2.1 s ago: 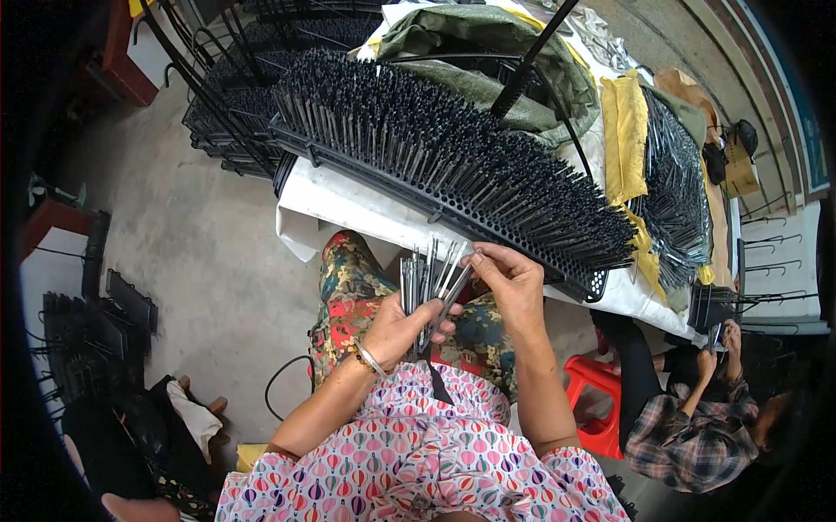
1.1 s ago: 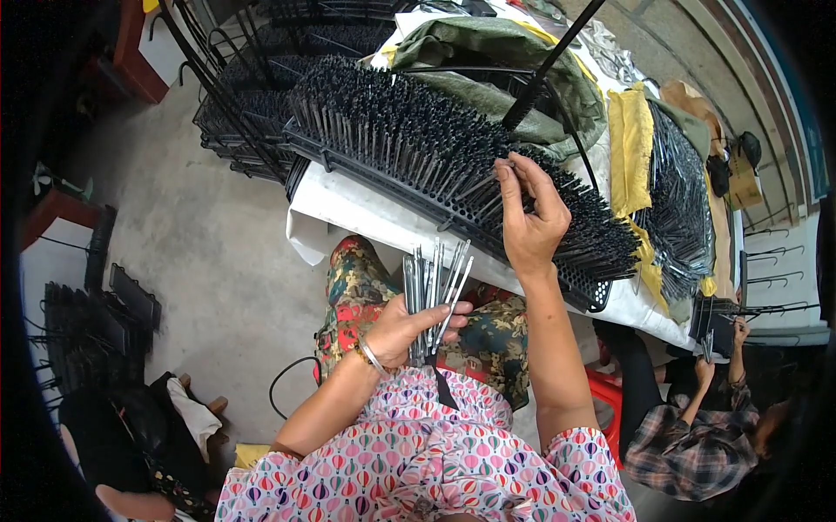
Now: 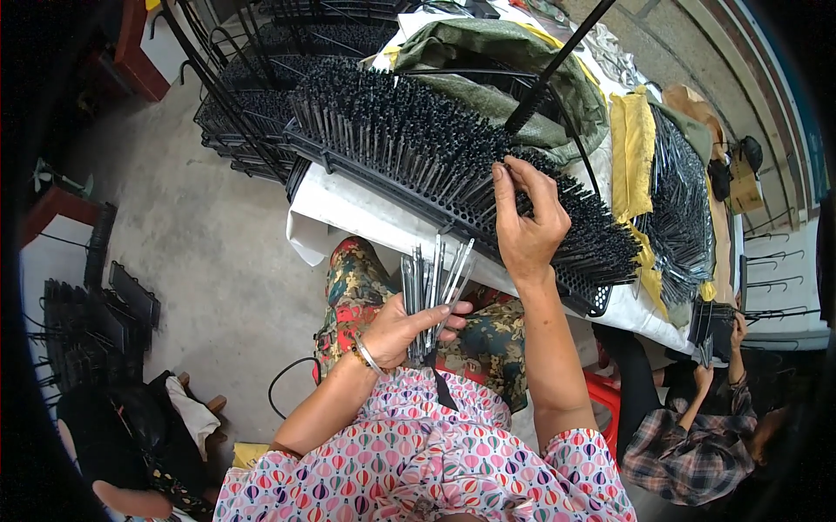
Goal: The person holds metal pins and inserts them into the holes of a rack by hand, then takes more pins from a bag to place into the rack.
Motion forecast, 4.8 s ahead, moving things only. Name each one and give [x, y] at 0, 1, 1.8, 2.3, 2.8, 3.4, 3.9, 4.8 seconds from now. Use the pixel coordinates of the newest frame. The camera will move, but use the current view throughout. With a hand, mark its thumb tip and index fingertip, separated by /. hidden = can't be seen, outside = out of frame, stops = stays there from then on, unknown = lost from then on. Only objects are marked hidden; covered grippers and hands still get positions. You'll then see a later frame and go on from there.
left hand: [447, 305]/[456, 296] [450, 321]/[461, 309] [453, 316]/[462, 300] [454, 317]/[464, 302] [452, 316]/[463, 302] [452, 316]/[462, 302] [437, 298]/[450, 288] [443, 278]/[458, 270]
right hand: [501, 173]/[510, 163] [463, 265]/[462, 261] [529, 185]/[530, 176] [521, 189]/[527, 179] [524, 195]/[532, 183] [509, 196]/[516, 180] [468, 287]/[467, 261] [483, 320]/[473, 310]

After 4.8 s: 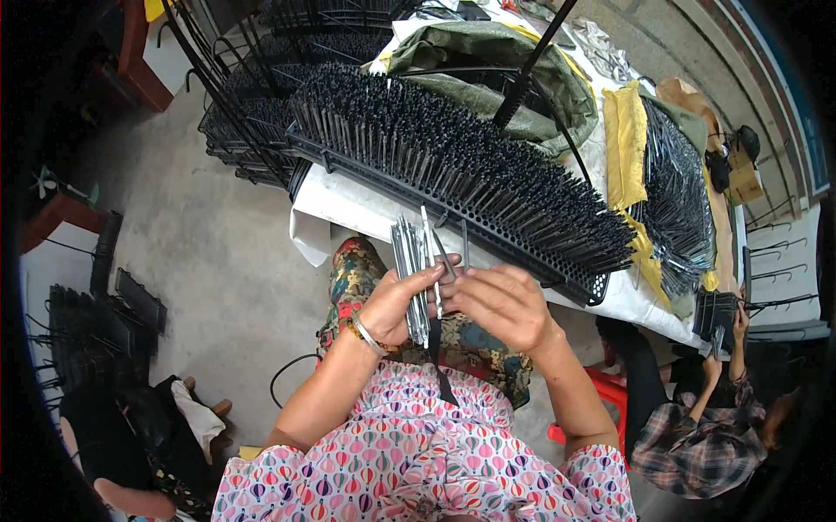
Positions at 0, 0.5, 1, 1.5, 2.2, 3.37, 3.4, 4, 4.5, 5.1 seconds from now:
bundle of metal pins: [417, 277] [435, 299] [433, 297] [436, 298] [429, 288] [455, 310] [458, 320] [439, 333] [448, 281] [431, 285]
left hand: [439, 266]/[454, 260] [457, 304]/[469, 298] [452, 302]/[459, 292] [456, 304]/[467, 293] [448, 284]/[467, 280] [474, 308]/[486, 303] [477, 325]/[487, 318] [458, 342]/[463, 338] [470, 286]/[478, 287] [450, 292]/[456, 290]
right hand: [478, 305]/[467, 294] [529, 185]/[531, 178] [515, 175]/[521, 168] [498, 183]/[503, 165] [463, 332]/[448, 320] [539, 226]/[539, 216] [543, 215]/[543, 206] [518, 201]/[522, 183] [526, 244]/[526, 231] [527, 275]/[540, 261]

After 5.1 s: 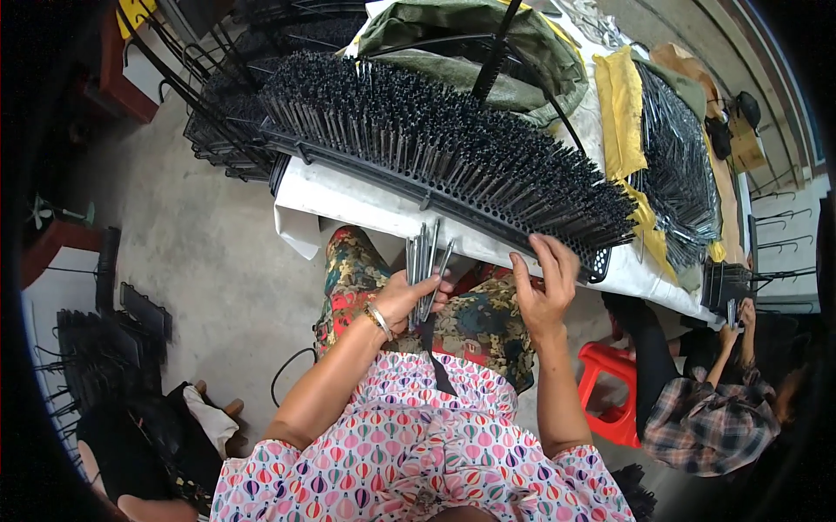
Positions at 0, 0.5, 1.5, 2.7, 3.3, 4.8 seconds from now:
bundle of metal pins: [423, 271] [391, 262] [401, 227] [423, 257] [433, 257] [440, 267]
black perforated pin rack: [438, 163] [438, 163] [439, 139] [453, 140] stops
left hand: [442, 277]/[450, 274] [402, 272]/[410, 267] [420, 224]/[431, 223] [436, 268]/[446, 266] [448, 270]/[458, 268] [456, 273]/[462, 271]
right hand: [521, 256]/[534, 240] [457, 229]/[457, 210] [483, 190]/[483, 178] [461, 237]/[460, 232] [470, 235]/[469, 234] [528, 155]/[534, 136]

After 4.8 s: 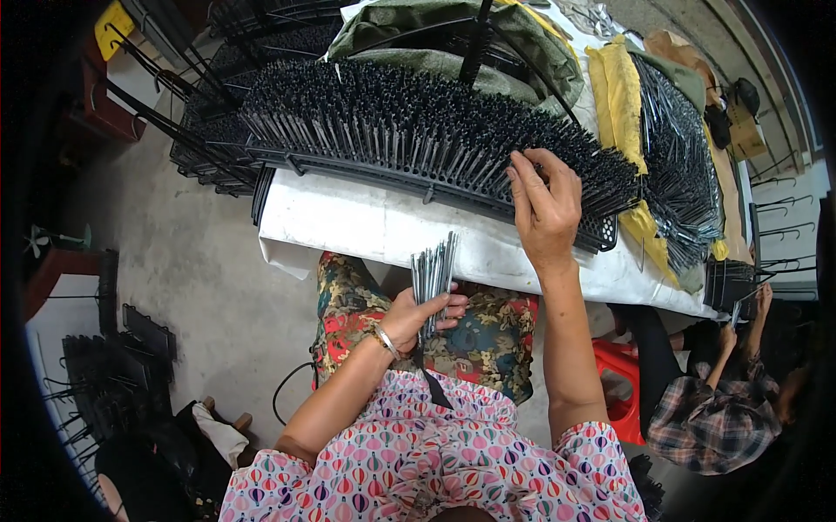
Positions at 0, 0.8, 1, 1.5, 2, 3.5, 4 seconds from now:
bundle of metal pins: [431, 287] [438, 294] [446, 296] [448, 294] [446, 293] [449, 289] [441, 286]
left hand: [447, 294]/[454, 289] [459, 299]/[467, 292] [463, 299]/[471, 296] [462, 300]/[468, 293] [459, 300]/[465, 293] [460, 304]/[466, 302] [458, 300]/[463, 291]
right hand: [515, 172]/[522, 153] [516, 226]/[514, 215] [569, 182]/[571, 166] [560, 166]/[565, 152] [545, 169]/[553, 150] [479, 256]/[485, 241] [565, 204]/[570, 193]

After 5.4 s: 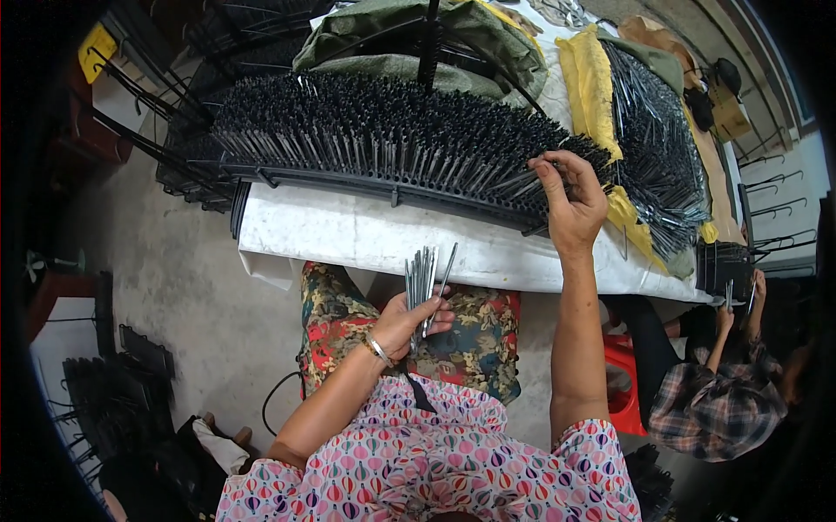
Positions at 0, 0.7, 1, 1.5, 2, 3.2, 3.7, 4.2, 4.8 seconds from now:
bundle of metal pins: [421, 292] [432, 291] [437, 290] [431, 283] [431, 286] [435, 293] [438, 287] [435, 286] [449, 292]
left hand: [436, 298]/[443, 290] [445, 293]/[455, 286] [451, 297]/[460, 292] [438, 286]/[450, 289] [437, 286]/[450, 287] [445, 302]/[450, 295] [449, 298]/[455, 296] [442, 294]/[451, 294] [455, 305]/[463, 302]
right hand: [540, 166]/[546, 154] [512, 168]/[518, 153] [516, 168]/[523, 155] [453, 323]/[446, 300] [465, 319]/[452, 305] [530, 185]/[533, 165] [512, 245]/[509, 230] [458, 323]/[451, 306] [472, 267]/[470, 262]

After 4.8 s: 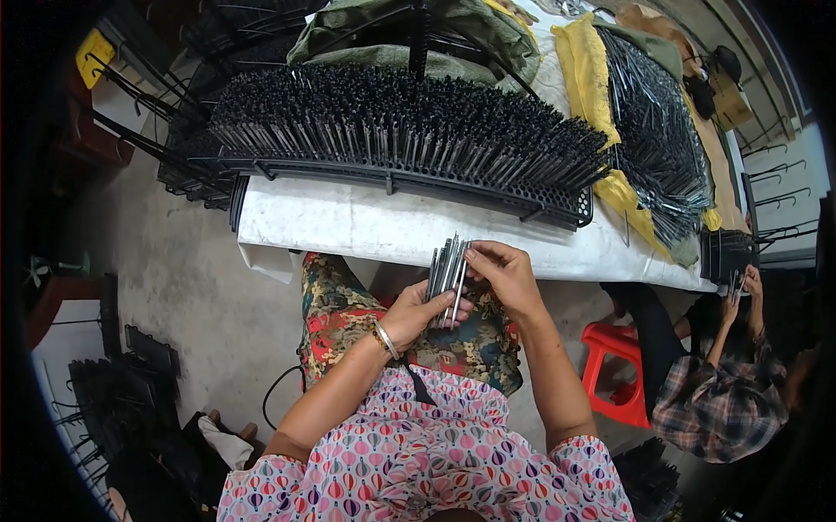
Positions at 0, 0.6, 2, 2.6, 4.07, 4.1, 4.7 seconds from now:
right hand: [469, 254]/[467, 250] [549, 218]/[551, 209] [552, 155]/[556, 142] [558, 153]/[562, 144] [561, 154]/[562, 143] [560, 154]/[562, 144] [553, 163]/[562, 137]

